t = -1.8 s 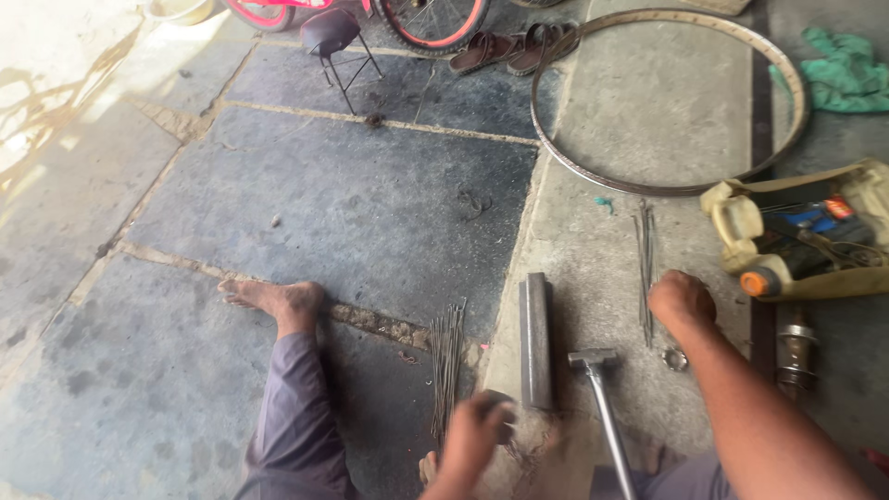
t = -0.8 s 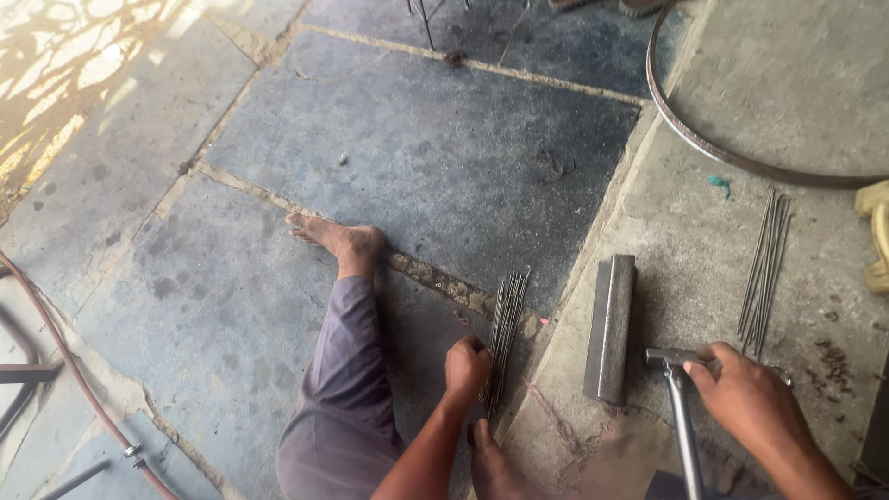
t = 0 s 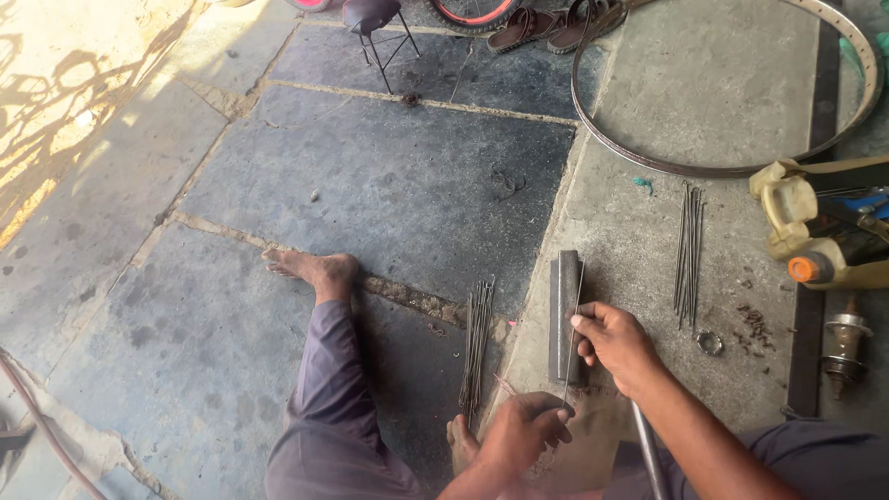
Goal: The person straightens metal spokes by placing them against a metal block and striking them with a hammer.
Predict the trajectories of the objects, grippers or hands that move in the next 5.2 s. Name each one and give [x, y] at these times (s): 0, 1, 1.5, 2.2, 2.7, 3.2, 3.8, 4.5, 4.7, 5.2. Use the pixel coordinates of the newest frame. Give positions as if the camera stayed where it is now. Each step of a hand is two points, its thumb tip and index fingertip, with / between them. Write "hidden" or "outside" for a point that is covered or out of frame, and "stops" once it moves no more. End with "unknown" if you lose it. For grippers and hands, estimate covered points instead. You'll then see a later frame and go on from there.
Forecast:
metal hammer: [640, 421] [621, 363] [602, 331] [598, 347] [593, 326] [610, 327] [601, 328] [598, 292] stops
left hand: [563, 411]/[569, 413] [566, 397]/[568, 402] [565, 394]/[568, 400] [565, 391]/[569, 397] [564, 390]/[567, 396] [563, 389]/[566, 394] [562, 394]/[563, 394] [563, 399]/[563, 398] stops
right hand: [573, 318]/[568, 320] [609, 359]/[620, 344] [608, 346]/[615, 316] [614, 359]/[611, 326] [609, 341]/[606, 308] [622, 343]/[620, 323] [610, 336]/[610, 306] [603, 302]/[605, 277] [601, 298]/[603, 271] [604, 306]/[608, 279]

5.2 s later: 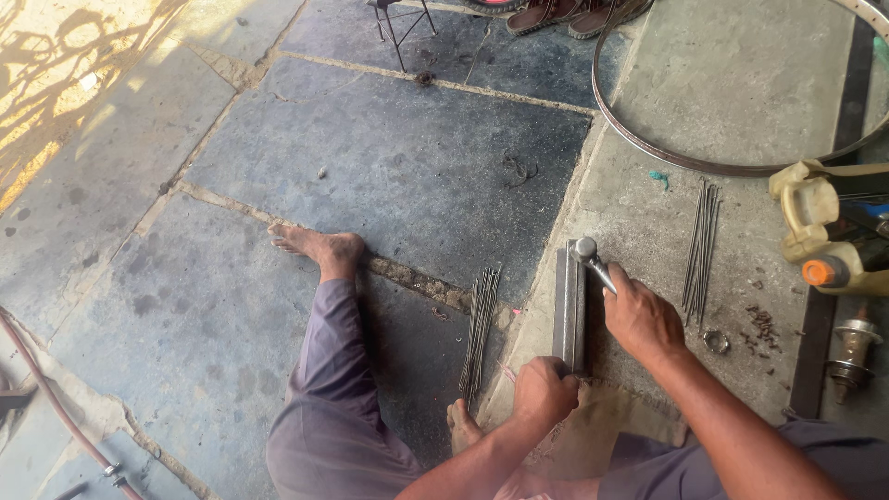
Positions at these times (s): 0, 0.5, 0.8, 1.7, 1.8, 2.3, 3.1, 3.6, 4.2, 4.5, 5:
metal hammer: [610, 283] [644, 375] [645, 423] [632, 390] [629, 385] [632, 327] [617, 292] [630, 302] [630, 300] [630, 300] [611, 307]
thin metal spoke: [576, 315] [576, 317] [585, 323] [570, 311] [569, 310] [577, 312] [578, 314] [572, 295] [569, 299] [551, 313] [540, 305]
left hand: [569, 379]/[570, 386] [579, 378]/[581, 381] [591, 381]/[592, 375] [566, 378]/[572, 385] [565, 374]/[571, 377] [569, 374]/[576, 381] [572, 375]/[575, 384] [560, 352]/[560, 360] [552, 356]/[551, 364] [503, 361]/[513, 367] [479, 331]/[489, 335]
right hand: [614, 293]/[618, 266] [624, 350]/[631, 354] [582, 341]/[580, 330] [614, 318]/[632, 310] [605, 344]/[628, 359] [615, 318]/[628, 305] [611, 301]/[620, 277] [619, 308]/[628, 291] [623, 309]/[630, 292] [622, 311]/[628, 292] [611, 317]/[613, 294]

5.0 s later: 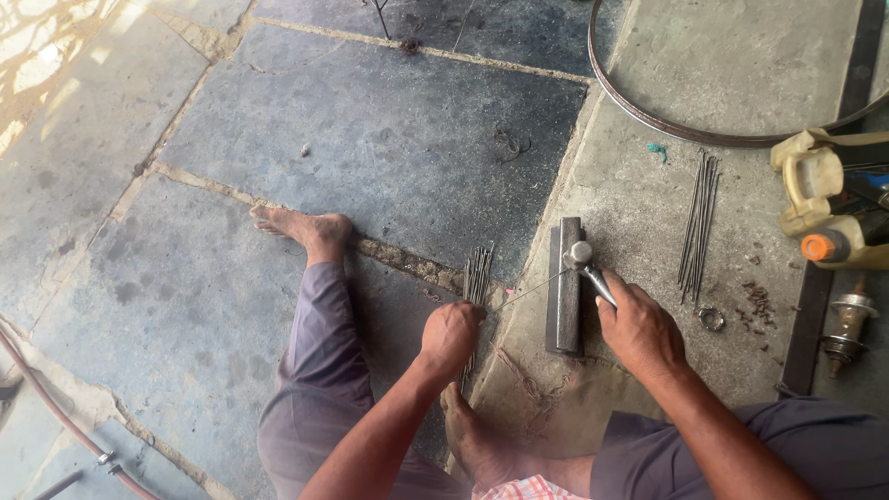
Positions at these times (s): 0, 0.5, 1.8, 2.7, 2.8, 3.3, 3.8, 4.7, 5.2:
metal hammer: [604, 290] [605, 288] [620, 285] [603, 283] [598, 289] [600, 288] [623, 295] [617, 295] [613, 295]
thin metal spoke: [532, 289] [534, 289] [535, 282] [532, 282] [531, 283] [532, 288] [554, 303] [571, 302] [568, 300]
left hand: [470, 316]/[481, 320] [470, 317]/[480, 320] [464, 323]/[478, 323] [462, 321]/[465, 324] [462, 322]/[465, 325] [466, 324]/[470, 329] [564, 360]/[570, 368] stops

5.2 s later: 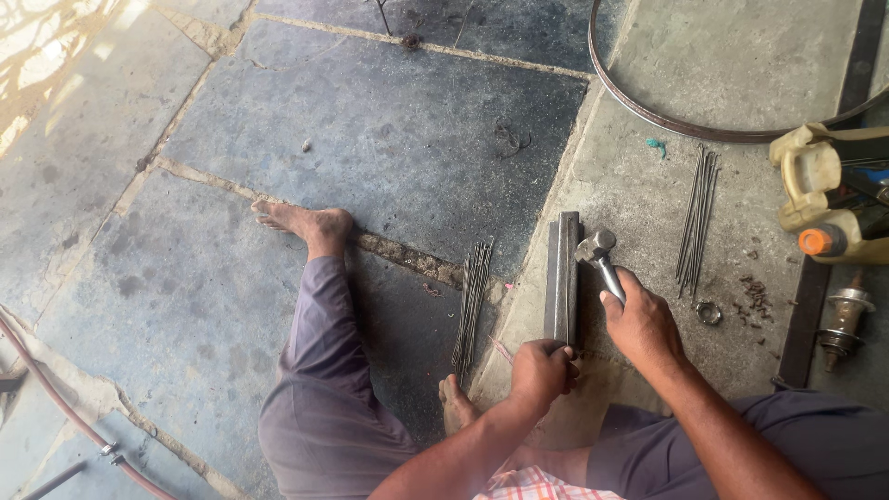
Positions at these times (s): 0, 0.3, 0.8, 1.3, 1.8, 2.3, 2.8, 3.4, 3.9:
metal hammer: [614, 285] [612, 287] [608, 295] [602, 275] [602, 279] [620, 275] [606, 263] [604, 266] [601, 281]
right hand: [606, 296]/[615, 275] [604, 297]/[614, 273] [608, 307]/[610, 285] [601, 279]/[607, 258] [603, 287]/[606, 265] [612, 284]/[620, 267] [603, 271]/[607, 252] [603, 276]/[611, 250] [600, 286]/[605, 262]

